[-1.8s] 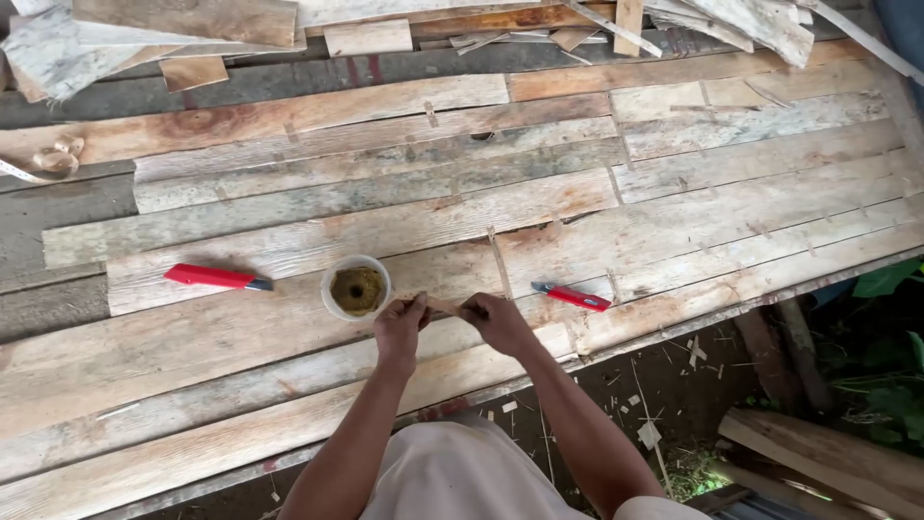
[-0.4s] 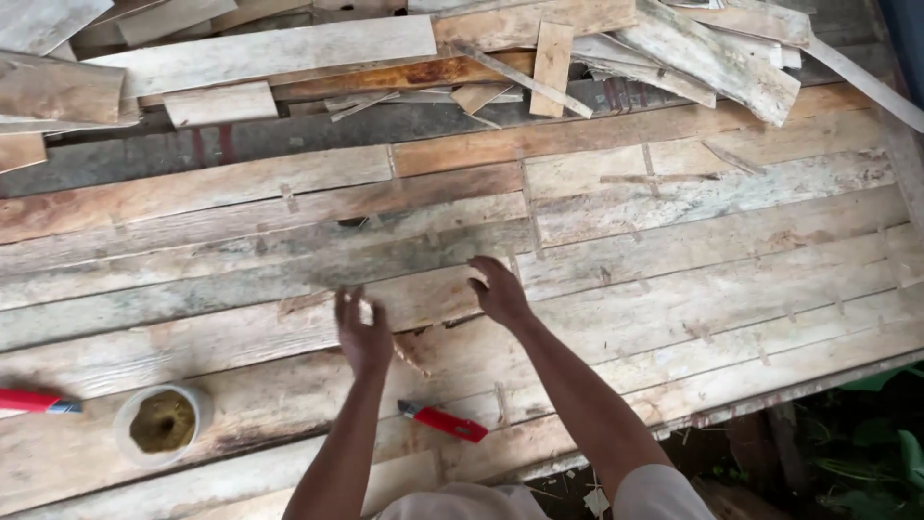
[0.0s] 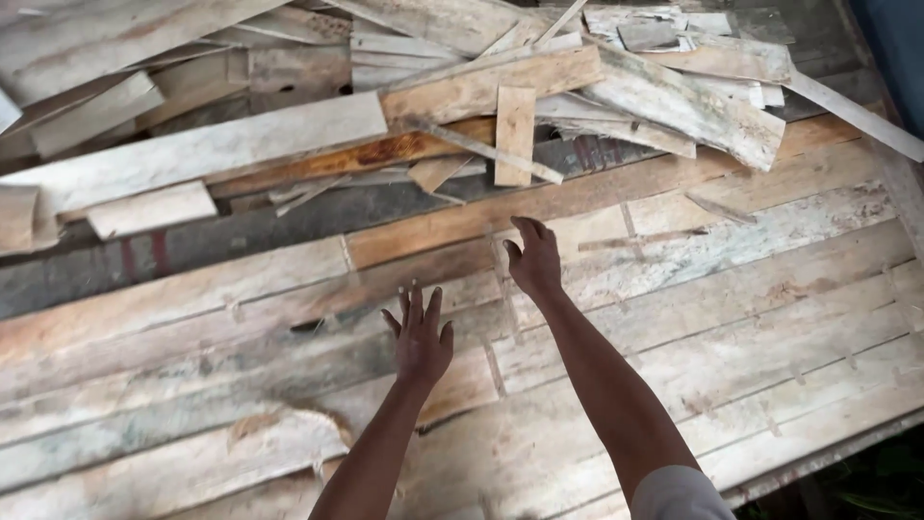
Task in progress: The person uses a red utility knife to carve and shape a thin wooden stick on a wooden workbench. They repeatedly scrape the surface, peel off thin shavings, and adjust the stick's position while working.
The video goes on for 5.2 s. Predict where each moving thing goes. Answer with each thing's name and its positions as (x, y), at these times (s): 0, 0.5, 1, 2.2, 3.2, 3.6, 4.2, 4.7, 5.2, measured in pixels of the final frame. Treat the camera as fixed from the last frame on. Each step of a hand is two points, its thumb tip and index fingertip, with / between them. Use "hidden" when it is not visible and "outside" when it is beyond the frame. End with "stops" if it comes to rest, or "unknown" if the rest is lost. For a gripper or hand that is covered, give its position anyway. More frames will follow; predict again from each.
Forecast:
thin wooden stick: (488, 150) (490, 137) (412, 310) outside outside outside outside stops
left hand: (448, 324)/(440, 290) (456, 313)/(447, 274) (366, 408)/(352, 384) outside outside outside outside outside outside
right hand: (508, 243)/(513, 220) (538, 190)/(535, 180) (479, 359)/(476, 352) outside outside outside stops

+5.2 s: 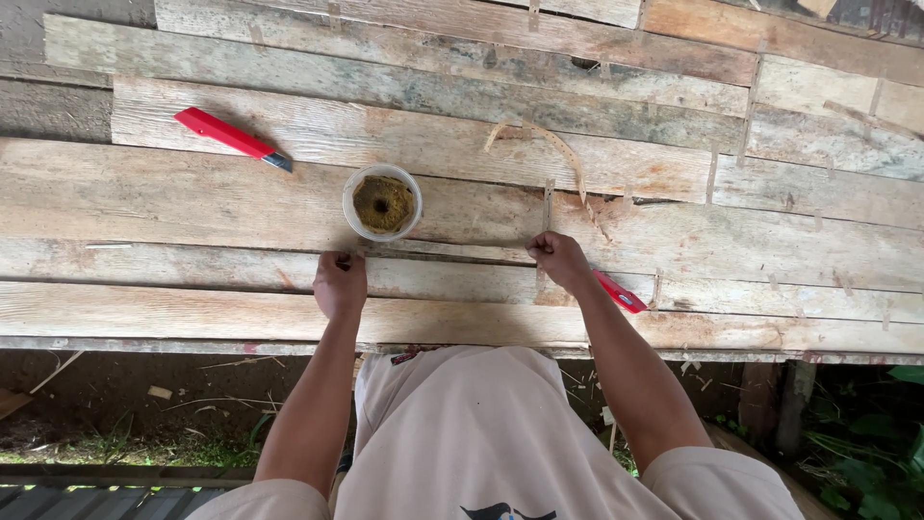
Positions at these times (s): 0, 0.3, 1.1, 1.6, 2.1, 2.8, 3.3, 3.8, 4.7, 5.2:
thin wooden stick: (445, 251) (440, 253) (444, 285) (438, 289) (403, 288) (381, 291) (368, 293) (368, 293) (366, 294) (407, 314)
small red utility knife: (618, 292) (618, 292) (602, 284) (530, 264) (473, 270) (382, 279) (351, 273) (351, 274) (360, 273) (370, 276)
left hand: (358, 260)/(349, 262) (355, 260)/(359, 265) (399, 285)/(352, 256) (395, 292)/(353, 262) (359, 273)/(328, 259) (351, 283)/(316, 278) (352, 283)/(327, 277) (352, 285)/(331, 276) (334, 292)/(335, 284) (336, 293)/(335, 281)
right hand: (532, 253)/(530, 248) (523, 272)/(519, 270) (569, 277)/(592, 250) (527, 277)/(526, 267) (451, 300)/(455, 295) (391, 287)/(394, 277) (366, 279)/(366, 270) (366, 280)/(367, 274) (374, 282)/(379, 277) (383, 284)/(388, 277)

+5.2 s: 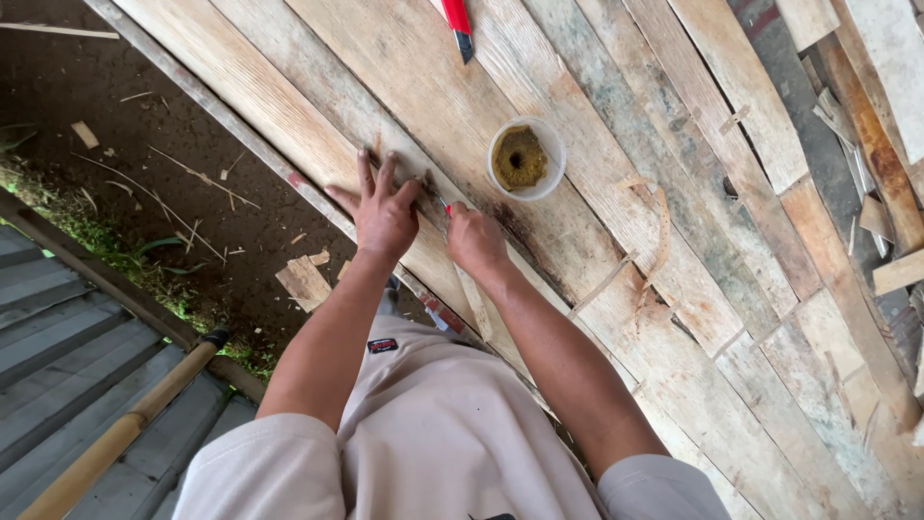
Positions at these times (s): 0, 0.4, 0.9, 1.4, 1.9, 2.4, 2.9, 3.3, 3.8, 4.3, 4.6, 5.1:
thin wooden stick: (456, 267) (462, 274) (434, 218) (440, 221) (452, 223) (455, 227) (459, 231) (466, 235) (468, 238) (477, 237) (479, 237) (484, 240)
small red utility knife: (446, 209) (444, 214) (444, 220) (449, 235) (460, 225) (463, 225) (471, 231) (479, 240) (487, 247) (498, 261) (502, 265) (513, 276)
left hand: (411, 200)/(418, 189) (440, 190)/(444, 189) (439, 188)/(448, 186) (438, 190)/(446, 186) (448, 210)/(451, 200) (445, 207)/(457, 198) stops
right hand: (452, 225)/(457, 223) (448, 226)/(455, 226) (443, 230)/(454, 233) (451, 248)/(458, 247) (467, 237)/(472, 236) (469, 234)/(476, 238) (474, 242)/(482, 244) (486, 250)/(490, 252) (495, 256)/(499, 261) (504, 271)/(510, 274) (508, 273)/(513, 279) (518, 285)/(525, 290)

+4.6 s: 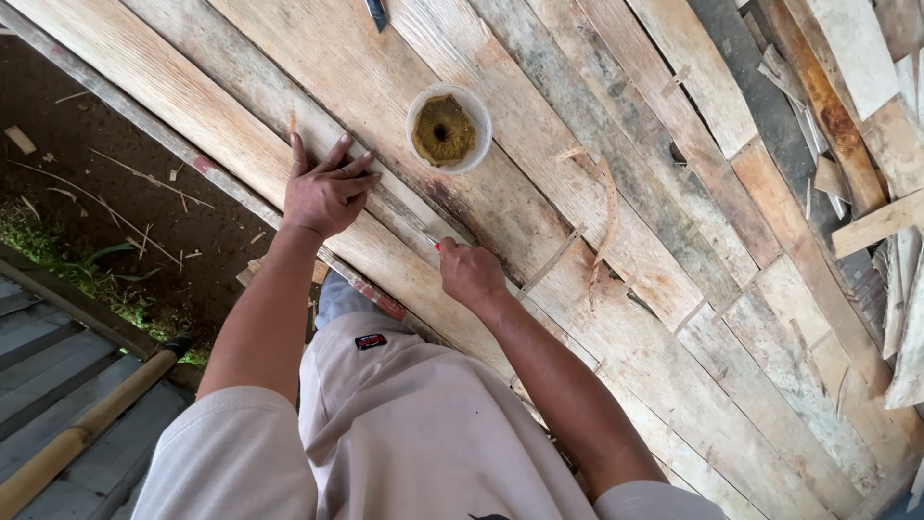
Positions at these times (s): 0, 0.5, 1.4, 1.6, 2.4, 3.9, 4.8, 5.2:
thin wooden stick: (411, 218) (417, 221) (427, 230) (429, 230) (432, 230) (451, 223) (462, 231) (463, 233)
small red utility knife: (436, 246) (449, 256) (474, 277) (481, 283) (492, 295) (581, 324) stops
left hand: (369, 189)/(384, 176) (367, 189)/(383, 174) (367, 193)/(383, 176) (367, 192)/(384, 176) (370, 191)/(383, 172) (385, 184)/(394, 183) (405, 187)/(418, 190) (403, 202)/(423, 186)
right hand: (445, 254)/(452, 261) (458, 266)/(466, 271) (483, 290)/(490, 293) (491, 296)/(497, 299) (501, 305)/(507, 309) (506, 273)/(512, 260) (512, 286)/(512, 275) (516, 284)/(516, 276)

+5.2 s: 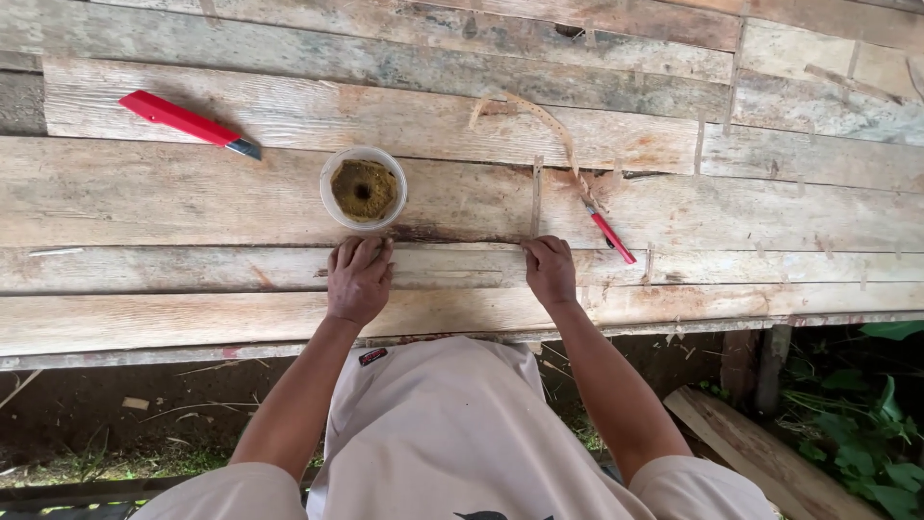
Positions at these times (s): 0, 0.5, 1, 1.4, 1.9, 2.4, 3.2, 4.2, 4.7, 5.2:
thin wooden stick: (453, 247) (452, 248) (463, 247) (462, 246) (464, 247) (539, 213) (494, 161) (494, 144) (504, 138) (507, 136)
small red utility knife: (609, 234) (609, 234) (609, 234) (609, 234) (609, 234) (609, 234) (609, 234) (503, 236) (501, 228) (506, 222)
left hand: (391, 264)/(394, 241) (422, 286)/(410, 247) (438, 291)/(426, 250) (439, 292)/(430, 252) (441, 291)/(436, 254) (471, 292)/(477, 282) (497, 240)/(497, 241) (491, 225)/(489, 213) (489, 216)/(490, 199) (495, 219)/(493, 197)
right hand: (528, 249)/(523, 244) (518, 250)/(518, 249) (528, 253)/(528, 238) (520, 249)/(517, 246) (525, 248)/(523, 249) (557, 238)/(560, 235) (556, 230)/(562, 220) (507, 246)/(498, 221) (507, 237)/(497, 211) (512, 232)/(501, 201)

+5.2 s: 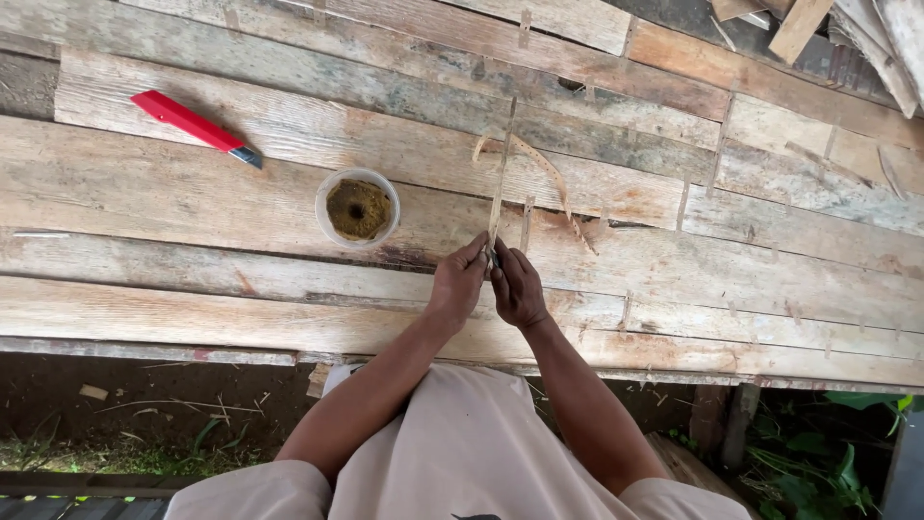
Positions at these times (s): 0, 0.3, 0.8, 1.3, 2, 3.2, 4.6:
thin wooden stick: (502, 176) (507, 179) (507, 184) (522, 216) (496, 196) (487, 206) (496, 217)
left hand: (483, 252)/(484, 231) (488, 254)/(490, 233) (490, 264)/(491, 237) (501, 283)/(499, 243) (478, 266)/(483, 234) (483, 273)/(482, 232) (486, 290)/(487, 243)
right hand: (497, 268)/(489, 237) (499, 266)/(495, 233) (504, 262)/(501, 229) (525, 240)/(520, 216) (499, 259)/(488, 230) (499, 260)/(485, 229) (500, 250)/(484, 220)

